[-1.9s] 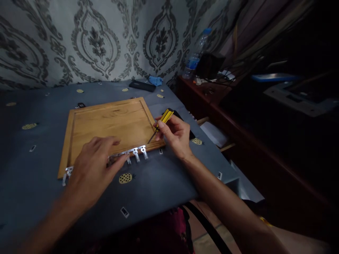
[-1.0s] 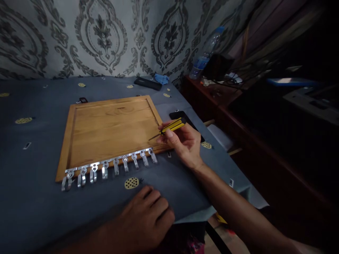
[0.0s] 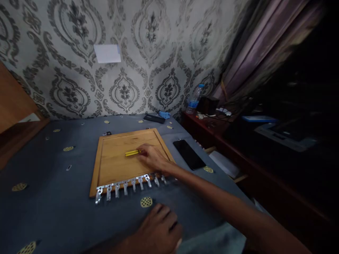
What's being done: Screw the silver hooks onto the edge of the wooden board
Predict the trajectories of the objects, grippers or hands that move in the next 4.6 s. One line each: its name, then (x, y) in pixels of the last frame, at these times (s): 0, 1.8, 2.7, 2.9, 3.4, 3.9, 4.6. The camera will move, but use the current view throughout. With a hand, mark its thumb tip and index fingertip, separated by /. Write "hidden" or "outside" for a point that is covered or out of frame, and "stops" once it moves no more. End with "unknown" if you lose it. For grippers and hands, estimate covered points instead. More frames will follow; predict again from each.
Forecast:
yellow and black screwdriver: (137, 152) (137, 145) (137, 145) (137, 145) (137, 145) (137, 145) (140, 141)
black smartphone: (189, 154) (168, 190) (111, 238) (123, 224) (187, 199) (193, 169) (188, 164)
left hand: (181, 237)/(175, 232) (153, 170)/(162, 166) (78, 197)/(109, 189) (94, 185)/(118, 181) (160, 182)/(166, 179) (116, 153)/(115, 153) (143, 143)/(141, 137)
right hand: (141, 155)/(136, 151) (178, 224)/(186, 189) (131, 215)/(105, 233) (145, 208)/(129, 217) (202, 183)/(188, 187) (202, 161)/(194, 168) (195, 154)/(189, 165)

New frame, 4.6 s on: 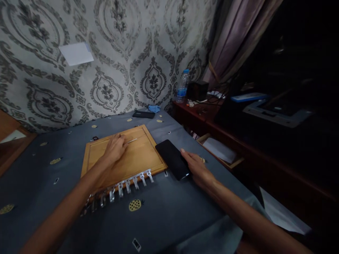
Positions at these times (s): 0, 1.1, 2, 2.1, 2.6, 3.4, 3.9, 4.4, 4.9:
yellow and black screwdriver: (127, 143) (124, 158) (147, 173) (151, 176) (163, 161) (154, 159) (150, 157) stops
black smartphone: (173, 159) (169, 158) (164, 160) stops
left hand: (130, 144)/(128, 137) (125, 160)/(123, 150) (153, 176)/(146, 166) (157, 179)/(151, 171) (136, 178)/(133, 167) (146, 189)/(140, 168) (153, 187)/(148, 167) (152, 182)/(148, 167) (151, 181)/(147, 166)
right hand: (179, 148)/(176, 160) (173, 153)/(172, 150) (160, 196)/(151, 185) (162, 198)/(151, 193) (166, 166)/(166, 158) (151, 154)/(155, 156) (146, 156)/(145, 154) (145, 157)/(142, 151) (145, 158)/(141, 153)

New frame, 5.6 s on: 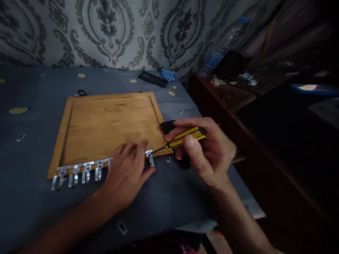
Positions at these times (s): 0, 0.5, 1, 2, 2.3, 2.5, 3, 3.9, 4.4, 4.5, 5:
yellow and black screwdriver: (178, 140) (171, 142) (170, 141) (163, 141) (172, 138) (177, 138) (170, 140) (163, 142) stops
right hand: (181, 138)/(174, 125) (170, 142)/(163, 128) (170, 140)/(164, 128) (158, 142)/(154, 134) (176, 133)/(170, 122) (184, 131)/(178, 120) (171, 136)/(168, 125) (159, 147)/(156, 141) (151, 145)/(159, 140) (152, 146)/(157, 138) (150, 146)/(162, 141)

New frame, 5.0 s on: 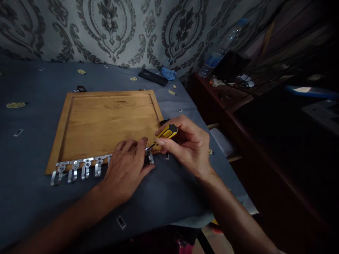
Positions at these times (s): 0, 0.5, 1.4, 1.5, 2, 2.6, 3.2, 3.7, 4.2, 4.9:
yellow and black screwdriver: (163, 136) (164, 135) (163, 135) (163, 136) (162, 137) (162, 137) (162, 135) (170, 136) (170, 135) (183, 130)
right hand: (151, 142)/(162, 137) (157, 140)/(160, 136) (160, 136)/(155, 124) (158, 138)/(159, 131) (157, 140)/(160, 133) (152, 142)/(160, 132) (154, 140)/(158, 131) (168, 131)/(173, 128) (168, 131)/(171, 129) (194, 119)/(195, 122)

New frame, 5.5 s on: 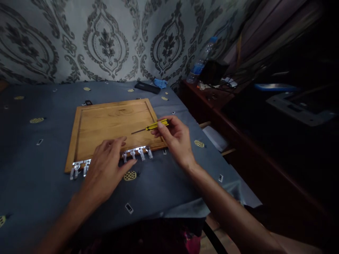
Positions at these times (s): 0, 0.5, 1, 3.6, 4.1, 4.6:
yellow and black screwdriver: (151, 127) (134, 132) (118, 116) stops
black smartphone: (169, 144) (169, 144) (169, 144) (129, 216) (122, 231) outside
left hand: (131, 156)/(128, 140) (80, 160)/(79, 152) (61, 165)/(64, 151) (67, 253)/(81, 190) unknown
right hand: (157, 122)/(159, 122) (146, 122)/(148, 116) (184, 148)/(192, 137) (147, 185)/(117, 188) (140, 198)/(109, 200) (159, 226)/(120, 220)

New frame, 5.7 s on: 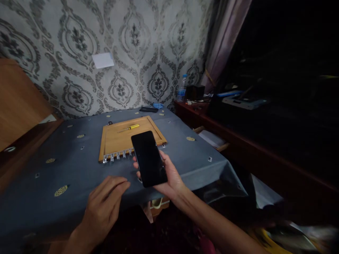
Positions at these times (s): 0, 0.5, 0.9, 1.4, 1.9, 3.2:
black smartphone: (149, 159) (167, 127) (152, 121) (140, 130) (141, 131) (140, 133)
left hand: (117, 189)/(132, 188) (92, 146)/(95, 145) (118, 131)/(122, 128) (141, 151)/(149, 152) (140, 149)/(147, 150) (123, 136)/(121, 125)
right hand: (158, 149)/(140, 152) (173, 125)/(161, 122) (156, 116)/(145, 116) (146, 123)/(132, 132) stops

